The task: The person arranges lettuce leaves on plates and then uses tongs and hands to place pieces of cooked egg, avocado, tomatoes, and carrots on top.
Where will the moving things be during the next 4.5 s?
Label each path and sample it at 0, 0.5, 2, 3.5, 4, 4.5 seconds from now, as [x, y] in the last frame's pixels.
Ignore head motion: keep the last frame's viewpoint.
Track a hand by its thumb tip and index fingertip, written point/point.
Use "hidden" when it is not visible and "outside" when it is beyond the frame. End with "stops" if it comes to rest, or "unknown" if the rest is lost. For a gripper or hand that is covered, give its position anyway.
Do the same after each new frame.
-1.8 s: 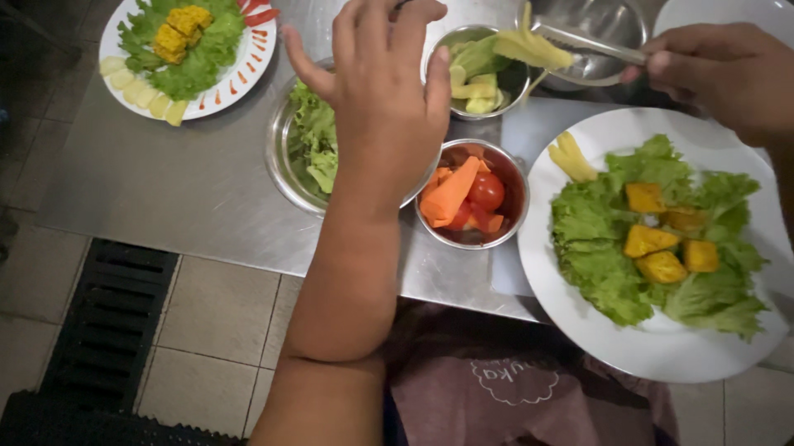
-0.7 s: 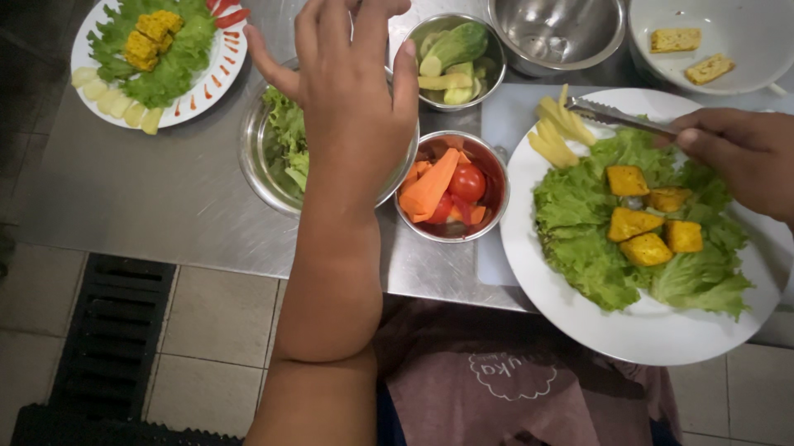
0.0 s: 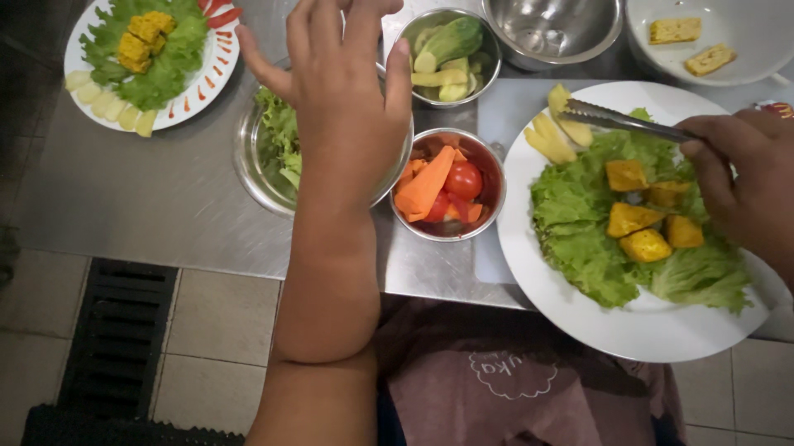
metal tongs: [648, 128] [658, 134] [607, 86] [555, 65] [518, 46] [493, 49]
left hand: [403, 47]/[395, 8] [399, 50]/[392, 5] [402, 48]/[392, 16] [402, 58]/[389, 28] stops
right hand: [695, 139]/[691, 130] [700, 149]/[690, 145] [652, 107]/[653, 88] [593, 66]/[593, 54] [547, 46]/[551, 32] [524, 45]/[520, 34]

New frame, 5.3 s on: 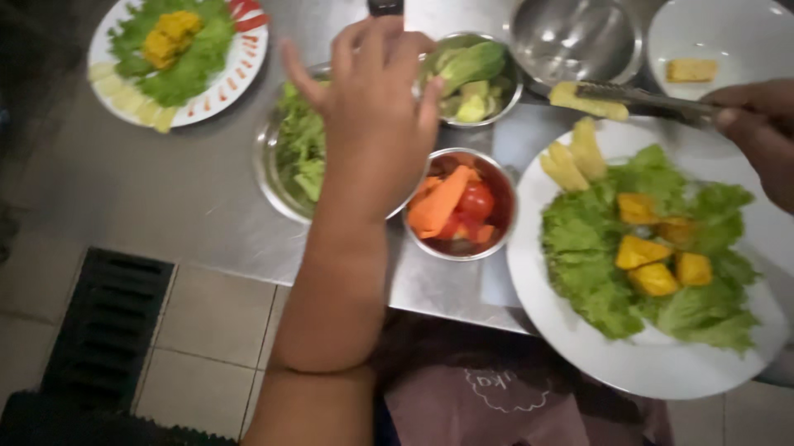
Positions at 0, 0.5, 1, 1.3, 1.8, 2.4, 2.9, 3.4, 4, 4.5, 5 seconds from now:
metal tongs: [664, 104] [684, 133] [684, 152] [682, 162] [700, 149] [703, 151] [702, 155] [705, 144] [688, 165] [675, 173] [682, 165]
pale yellow vegetable slice: [587, 103] [622, 116] [627, 126] [626, 136] [641, 127] [644, 123] [632, 129] [633, 120] [620, 132] [617, 147] [609, 137]
left hand: [438, 84]/[429, 52] [430, 95]/[419, 69] [434, 100]/[420, 71] [427, 102]/[416, 75] [428, 103]/[416, 77] [439, 97]/[423, 66] [435, 100]/[422, 72] [435, 105]/[423, 76] stops
right hand: [718, 110]/[703, 105] [723, 151]/[721, 143] [719, 171]/[720, 161] [716, 183]/[716, 167] [746, 162]/[744, 153] [736, 168]/[731, 143] [738, 168]/[732, 148] [756, 165]/[750, 154] [723, 184]/[721, 163] [711, 196]/[703, 170] [718, 185]/[713, 169]

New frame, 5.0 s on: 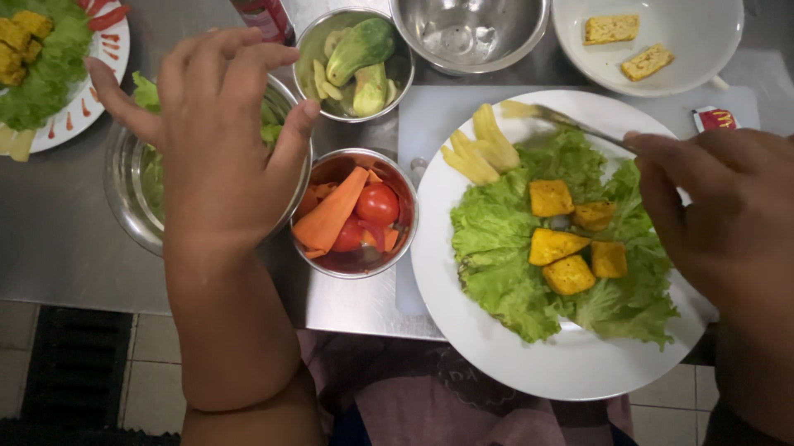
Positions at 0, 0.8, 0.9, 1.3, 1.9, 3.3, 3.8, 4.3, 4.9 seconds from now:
metal tongs: [608, 139] [593, 158] [593, 163] [601, 152] [610, 151] [608, 152] [618, 136] [613, 142] [603, 128]
pale yellow vegetable slice: [527, 111] [518, 127] [516, 129] [518, 125] [519, 126] [519, 128] [512, 130] stops
left hand: [310, 106]/[289, 66] [313, 110]/[291, 74] [313, 110]/[292, 74] [313, 112]/[291, 76] [309, 117]/[291, 77] [302, 119]/[288, 81] [299, 120]/[288, 83] [294, 126]/[285, 91] [296, 121]/[285, 85]
right hand: [646, 159]/[641, 141] [612, 187]/[617, 164] [611, 186]/[616, 166] [629, 177]/[630, 148] [640, 165]/[640, 147] [653, 157]/[639, 149] [666, 146]/[652, 135] [659, 153]/[642, 147] [648, 145]/[638, 128]

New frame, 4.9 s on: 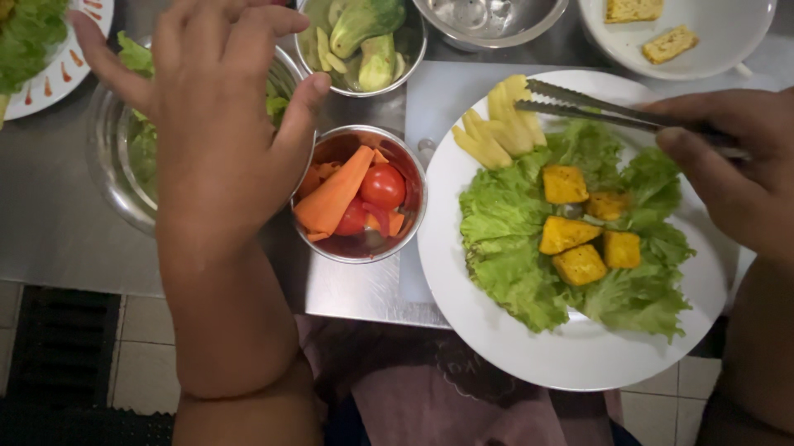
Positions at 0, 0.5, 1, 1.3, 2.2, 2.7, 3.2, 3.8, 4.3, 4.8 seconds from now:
metal tongs: [620, 114] [589, 140] [646, 79] [648, 72] [691, 94] [711, 104] [702, 30] [744, 21] [720, 23] [713, 32]
large tapered carrot piece: [334, 193] [334, 193] [334, 193] [334, 193] [334, 193] [357, 216] [349, 199] [338, 55] outside outside
left hand: [303, 95]/[292, 55] [310, 91]/[297, 52] [298, 82]/[282, 38] [272, 82]/[270, 52] [334, 242]/[304, 218] [355, 259]/[328, 237] [336, 224]/[337, 212] [343, 74]/[311, 54] outside outside
right hand: [666, 133]/[656, 114] [645, 150]/[627, 128] [692, 110]/[697, 88] [690, 114]/[695, 97] [731, 89]/[736, 57] [734, 156]/[730, 125] [740, 82]/[726, 43] [765, 73]/[767, 30] [746, 80]/[742, 45] [742, 86]/[735, 48]

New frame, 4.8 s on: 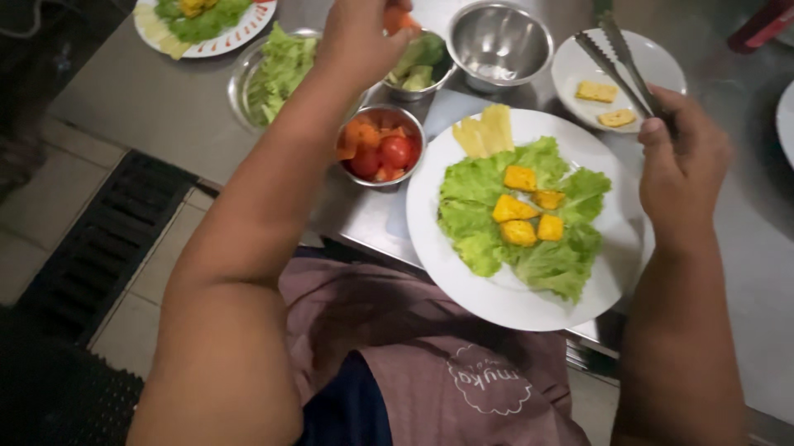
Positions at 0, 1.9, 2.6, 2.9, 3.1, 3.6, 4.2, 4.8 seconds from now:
metal tongs: [634, 84] hidden [598, 134] [587, 142] [582, 131] [626, 123] [710, 147] [712, 148]
large tapered carrot piece: [399, 21] [386, 67] stops
thin carrot strip: [349, 141] [354, 145] [411, 136] [505, 104] [542, 73] [539, 83] [618, 81] [609, 134]
left hand: [416, 27]/[405, 7] [343, 170]/[342, 154] [383, 170]/[385, 163] [466, 143]/[471, 134] [509, 124]/[514, 113] [529, 108]/[530, 98] [572, 110]/[580, 100] [577, 156]/[585, 145]

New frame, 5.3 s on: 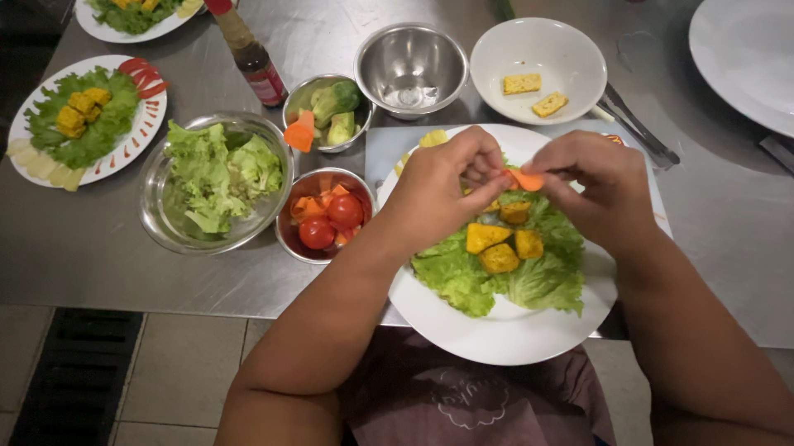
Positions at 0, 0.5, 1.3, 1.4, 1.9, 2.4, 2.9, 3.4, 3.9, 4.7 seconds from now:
left hand: [508, 183]/[496, 167] [503, 180]/[499, 155] [505, 180]/[509, 144] [504, 179]/[508, 145] [507, 182]/[508, 152] [508, 187]/[504, 155] [516, 195]/[507, 137] [513, 198]/[522, 169] [505, 193]/[511, 168] [505, 197]/[514, 174]
right hand: [537, 178]/[535, 168] [524, 198]/[527, 181] [530, 194]/[530, 164] [532, 194]/[533, 163] [537, 189]/[543, 169] [530, 191]/[538, 164] [530, 192]/[534, 166] [527, 194]/[525, 176] [517, 192]/[523, 171] [528, 188]/[532, 168]

